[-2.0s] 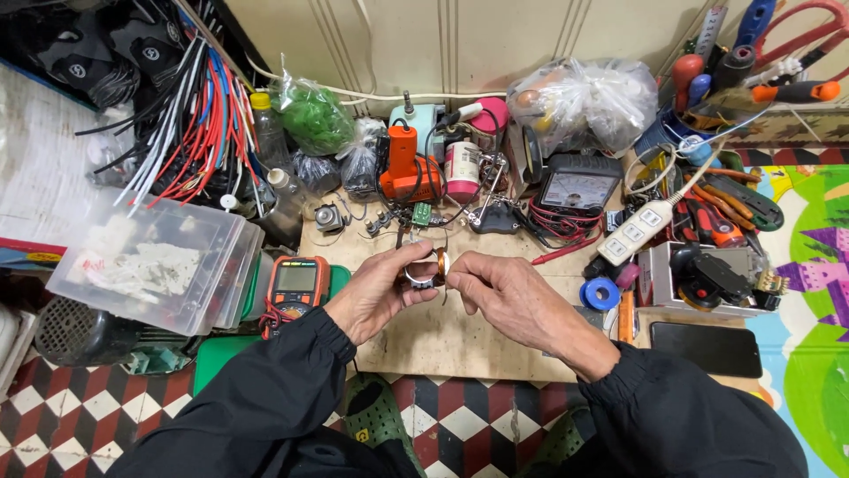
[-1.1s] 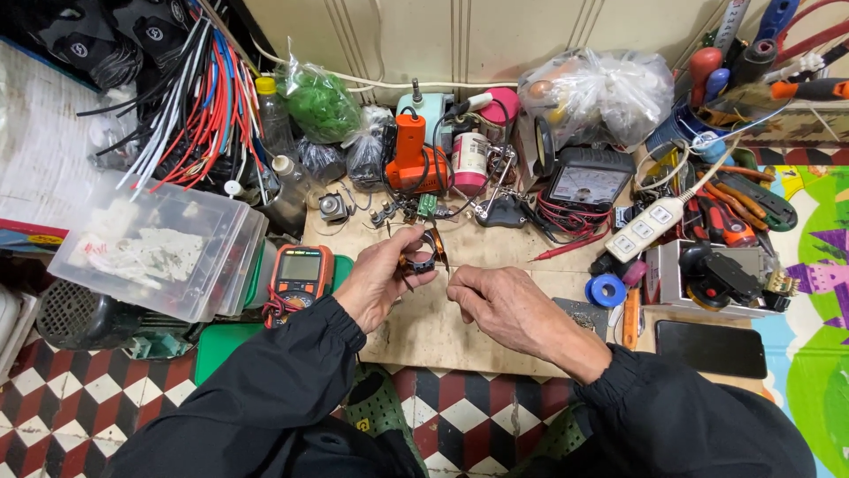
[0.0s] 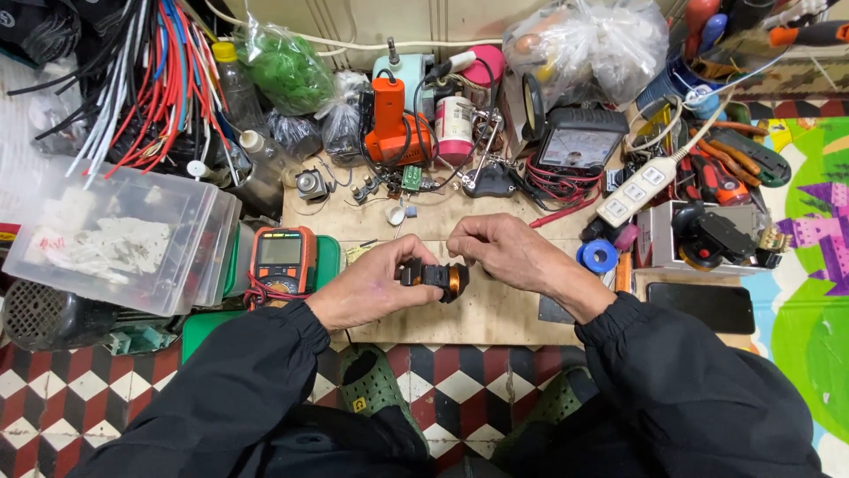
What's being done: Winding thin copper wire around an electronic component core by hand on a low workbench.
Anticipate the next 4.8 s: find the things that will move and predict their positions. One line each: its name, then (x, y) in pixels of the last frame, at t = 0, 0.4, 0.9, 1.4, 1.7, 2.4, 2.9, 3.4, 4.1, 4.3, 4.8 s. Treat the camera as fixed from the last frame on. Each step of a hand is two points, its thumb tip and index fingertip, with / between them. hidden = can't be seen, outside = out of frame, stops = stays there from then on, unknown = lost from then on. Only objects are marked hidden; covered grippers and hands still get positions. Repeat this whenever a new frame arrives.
black motor core with copper windings: (435, 279) (429, 275) (425, 270) (420, 262) (418, 254) (417, 246) (415, 235) (413, 234) (417, 237) (422, 246) (437, 290)
left hand: (440, 297)/(435, 271) (421, 297)/(428, 265) (416, 293)/(421, 263) (414, 283)/(418, 253) (414, 276)/(416, 246) (422, 265)/(412, 239) (418, 234)/(403, 226) (410, 217)/(407, 225) (411, 212)/(415, 222) (419, 218)/(427, 232) (441, 288)/(439, 273)
right hand: (453, 245)/(462, 265) (454, 248)/(465, 269) (465, 232)/(468, 250) (456, 259)/(465, 278) (461, 262)/(469, 280) (460, 265)/(469, 282) (461, 270)/(469, 285) (460, 272)/(470, 288) (461, 272)/(464, 289) (463, 266)/(465, 284) (471, 243)/(475, 260)

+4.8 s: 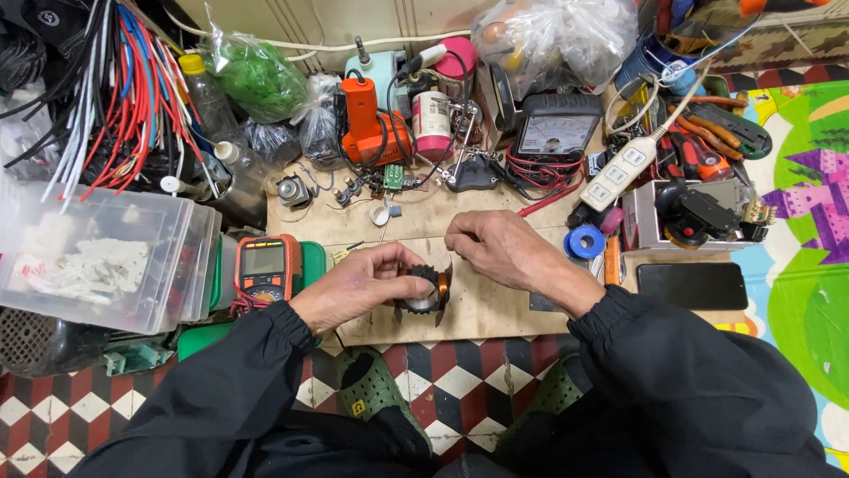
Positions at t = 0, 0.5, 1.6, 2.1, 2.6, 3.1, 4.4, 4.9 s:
black motor core with copper windings: (423, 289) (420, 280) (405, 248) (398, 243) (433, 287) (426, 278) (411, 249) (404, 243)
left hand: (427, 287)/(425, 272) (418, 296)/(418, 267) (404, 242)/(398, 238) (390, 224)/(395, 226) (428, 273)/(431, 267) (424, 298)/(426, 267) (408, 246)/(401, 239) (396, 225)/(397, 230)
right hand: (454, 239)/(459, 256) (453, 249)/(467, 263) (445, 274)/(461, 292) (446, 272)/(457, 289) (456, 250)/(462, 268) (454, 246)/(466, 265) (448, 272)/(467, 289) (447, 278)/(465, 296)

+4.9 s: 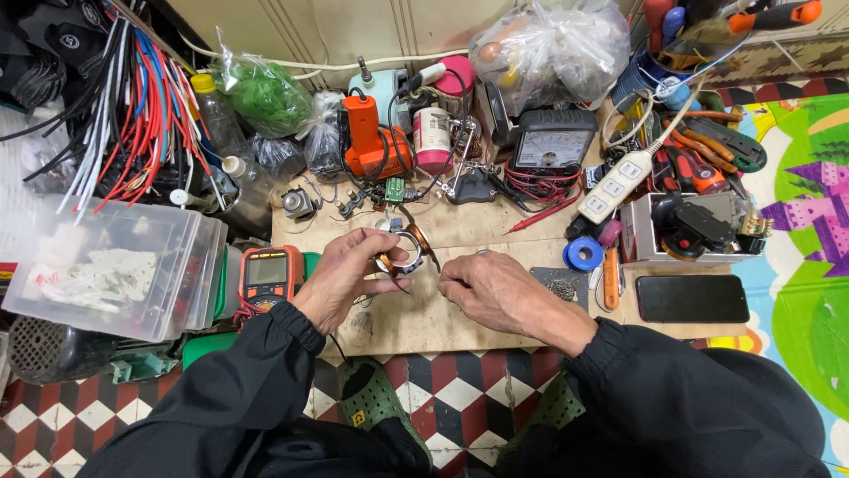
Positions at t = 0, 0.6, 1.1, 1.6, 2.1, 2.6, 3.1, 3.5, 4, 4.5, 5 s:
black motor core with copper windings: (405, 252) (428, 287) (429, 292) (420, 277) (411, 264) (403, 260) (428, 301) (426, 293) (418, 283) (416, 274) (430, 280)
left hand: (397, 235)/(398, 240) (423, 274)/(426, 269) (425, 300)/(425, 279) (420, 290)/(416, 266) (411, 266)/(403, 254) (396, 245)/(400, 250) (432, 293)/(433, 283) (422, 308)/(425, 282) (414, 305)/(418, 273) (416, 292)/(415, 268) (426, 271)/(423, 267)
right hand: (447, 287)/(465, 304) (455, 256)/(453, 276) (453, 254)/(460, 270) (455, 256)/(466, 275) (447, 287)/(462, 303) (449, 289)/(464, 306) (451, 264)/(457, 282) (452, 263)/(465, 278) (457, 269)/(469, 279) (454, 282)/(469, 295) (451, 282)/(462, 292)

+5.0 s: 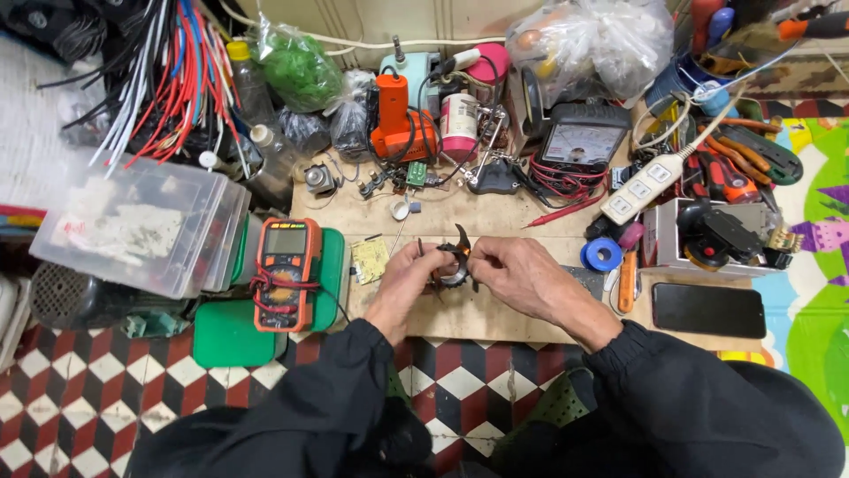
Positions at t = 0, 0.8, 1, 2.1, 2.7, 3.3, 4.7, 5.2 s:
black motor core with copper windings: (450, 266) (451, 294) (459, 297) (445, 292) (441, 296) (448, 304) stops
left hand: (448, 256)/(444, 251) (467, 299)/(448, 294) (470, 302)/(460, 301) (451, 292)/(432, 286) (448, 290)/(433, 275) (444, 300)/(442, 285) (429, 292)/(428, 289) (436, 287)/(445, 295)
right hand: (473, 270)/(482, 281) (496, 292)/(494, 303) (500, 295)/(498, 307) (484, 288)/(479, 298) (480, 301)/(478, 310) (478, 298)/(483, 308) stops

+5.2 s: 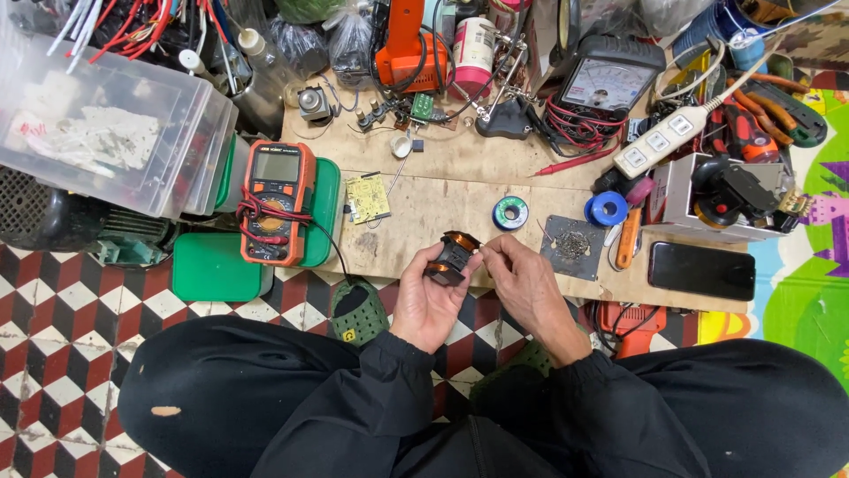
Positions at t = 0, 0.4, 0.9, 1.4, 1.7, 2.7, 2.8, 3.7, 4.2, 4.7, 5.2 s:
black motor core with copper windings: (451, 259) (454, 268) (460, 272) (459, 268) (453, 257) (452, 260) (452, 260) (466, 278) (470, 294) (462, 277) (450, 262)
left hand: (439, 242)/(447, 251) (452, 250)/(452, 240) (462, 279)/(464, 244) (460, 254)/(465, 245) (450, 237)/(456, 244) (444, 234)/(451, 253) (446, 234)/(451, 252) (473, 258)/(469, 266) (478, 279)/(474, 271) (471, 275)/(467, 258) (452, 252)/(448, 241)
right hand: (487, 251)/(484, 265) (479, 257)/(480, 271) (479, 253)/(483, 263) (479, 249)/(483, 260) (478, 248)/(478, 259) (478, 255)/(481, 267) (478, 255)/(481, 267) (485, 256)/(488, 267) (485, 243)/(483, 234) (488, 245)/(484, 235) (479, 267)/(475, 257)

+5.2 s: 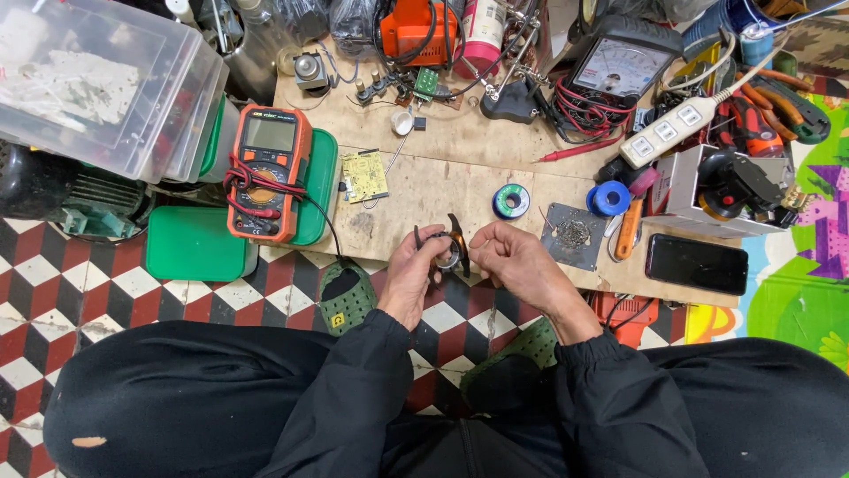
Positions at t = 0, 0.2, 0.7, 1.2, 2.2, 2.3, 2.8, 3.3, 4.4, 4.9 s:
black motor core with copper windings: (444, 251) (437, 245) (432, 238) (436, 243) (459, 272) (461, 274) (460, 275) (459, 275) (458, 272) (453, 258)
left hand: (448, 241)/(443, 229) (438, 234)/(433, 228) (430, 225)/(424, 219) (428, 226)/(426, 223) (463, 252)/(466, 254) (465, 253)/(470, 258) (432, 222)/(467, 251) (435, 230)/(467, 252) (435, 236)/(463, 251) (444, 242)/(449, 243)
right hand: (475, 257)/(471, 247) (474, 258)/(471, 251) (474, 263)/(471, 266) (474, 266)/(470, 270) (481, 243)/(475, 243) (482, 241)/(477, 241) (484, 236)/(481, 238) (484, 235)/(480, 237) (482, 235)/(480, 236) (484, 246)/(480, 248)

